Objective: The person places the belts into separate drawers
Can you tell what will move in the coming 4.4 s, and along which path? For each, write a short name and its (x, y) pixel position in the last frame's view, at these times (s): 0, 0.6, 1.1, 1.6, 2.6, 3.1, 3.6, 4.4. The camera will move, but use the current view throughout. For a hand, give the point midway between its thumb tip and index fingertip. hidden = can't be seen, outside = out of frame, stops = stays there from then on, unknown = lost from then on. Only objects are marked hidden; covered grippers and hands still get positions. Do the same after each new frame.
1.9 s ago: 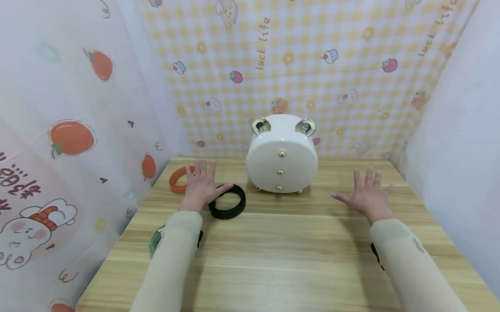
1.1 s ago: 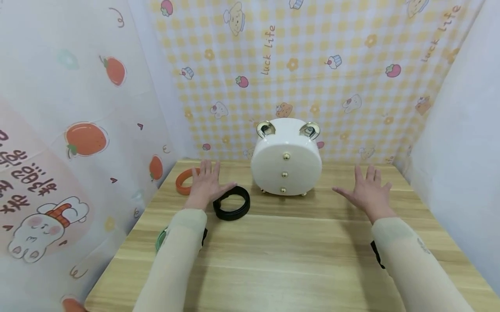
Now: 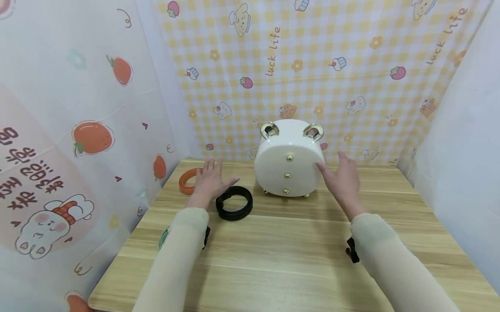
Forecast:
white arched top drawer: (290, 158) (290, 158) (290, 158) (290, 158) (288, 158) (289, 160) (290, 163) (290, 169)
left hand: (225, 168) (224, 169) (219, 173) (218, 183) (222, 196) (224, 203) stops
right hand: (328, 156) (310, 155) (296, 156) (290, 156) (287, 157) (286, 160) (287, 164) (287, 173)

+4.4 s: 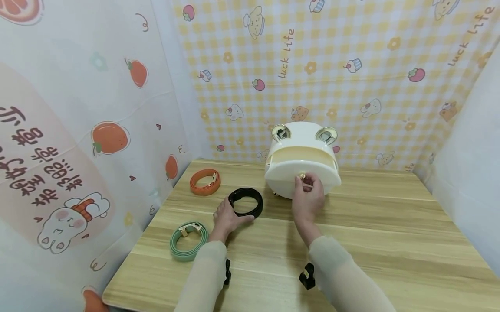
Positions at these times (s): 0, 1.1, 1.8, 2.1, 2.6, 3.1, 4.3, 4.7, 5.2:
black coiled belt: (245, 204) (245, 204) (245, 204) (246, 204) (245, 202) (245, 202) (240, 187) (240, 168) (252, 153)
right hand: (299, 176) (297, 188) (298, 192) stops

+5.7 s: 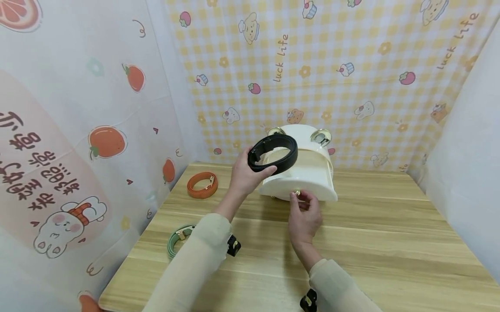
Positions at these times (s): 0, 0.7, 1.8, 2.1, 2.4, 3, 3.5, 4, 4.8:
black coiled belt: (273, 155) (287, 161) (293, 167) (292, 169) (292, 170) (291, 164) stops
left hand: (261, 156) (276, 160) (284, 165) (285, 165) (289, 166) (282, 156) (272, 153) (265, 155) (260, 163)
right hand: (294, 193) (294, 196) (294, 198) (294, 198) (294, 199) (295, 196) (297, 188) (297, 182) (296, 176)

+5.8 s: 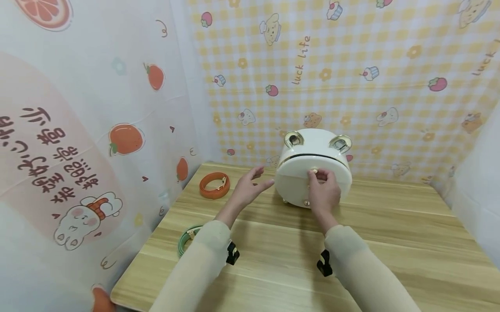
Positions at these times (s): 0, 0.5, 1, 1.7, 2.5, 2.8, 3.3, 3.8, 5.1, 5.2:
green coiled belt: (187, 240) (187, 240) (187, 240) (187, 240) (187, 240) (187, 240) (187, 240) (187, 240) (198, 245) (198, 245)
left hand: (267, 172) (262, 171) (255, 171) (239, 173) (214, 186) (200, 198) (190, 215) (184, 229) (187, 246) (187, 246)
right hand: (313, 170) (314, 168) (314, 170) (315, 173) (313, 184) (312, 185) stops

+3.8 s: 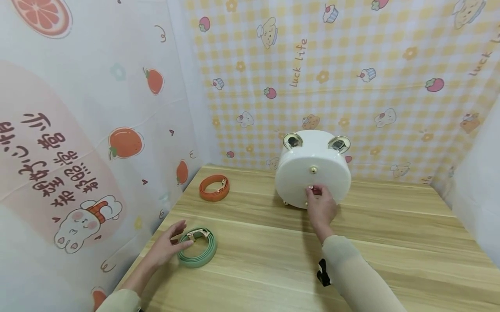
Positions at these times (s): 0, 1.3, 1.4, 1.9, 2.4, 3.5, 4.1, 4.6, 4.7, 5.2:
green coiled belt: (197, 247) (196, 246) (196, 246) (196, 245) (198, 240) (221, 216) (241, 195) (260, 182) (264, 181) (281, 179)
white rectangular middle drawer: (310, 187) (309, 187) (309, 187) (309, 188) (309, 192) (311, 196) (312, 198) (310, 200) stops
left hand: (184, 231) (186, 248) (187, 248) (188, 247) (191, 241) (215, 217) (234, 194) (254, 182) (259, 181) (276, 178)
right hand: (309, 188) (308, 188) (309, 188) (308, 189) (308, 194) (307, 202) (308, 207) (307, 209) (308, 210) (307, 215)

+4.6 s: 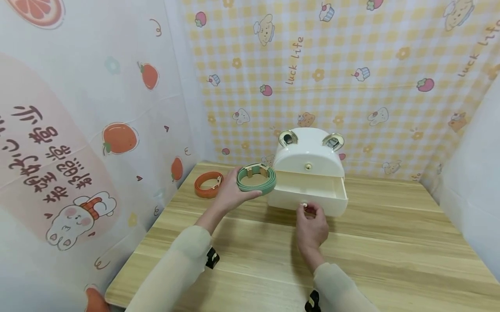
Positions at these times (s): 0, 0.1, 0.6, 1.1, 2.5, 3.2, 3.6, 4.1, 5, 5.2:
green coiled belt: (256, 179) (260, 178) (278, 175) (291, 181) (304, 188) (303, 192) (304, 196) (306, 187) stops
white rectangular middle drawer: (306, 196) (306, 196) (307, 199) (309, 202) (308, 205) (308, 207) (308, 206) (308, 205) (309, 199) (309, 197)
left hand: (250, 179) (255, 178) (272, 175) (286, 179) (299, 186) (303, 188) (299, 196) (300, 185) (274, 172) (266, 172)
right hand: (302, 206) (303, 206) (302, 211) (305, 215) (304, 218) (304, 219) (304, 219) (305, 217) (306, 210) (306, 207)

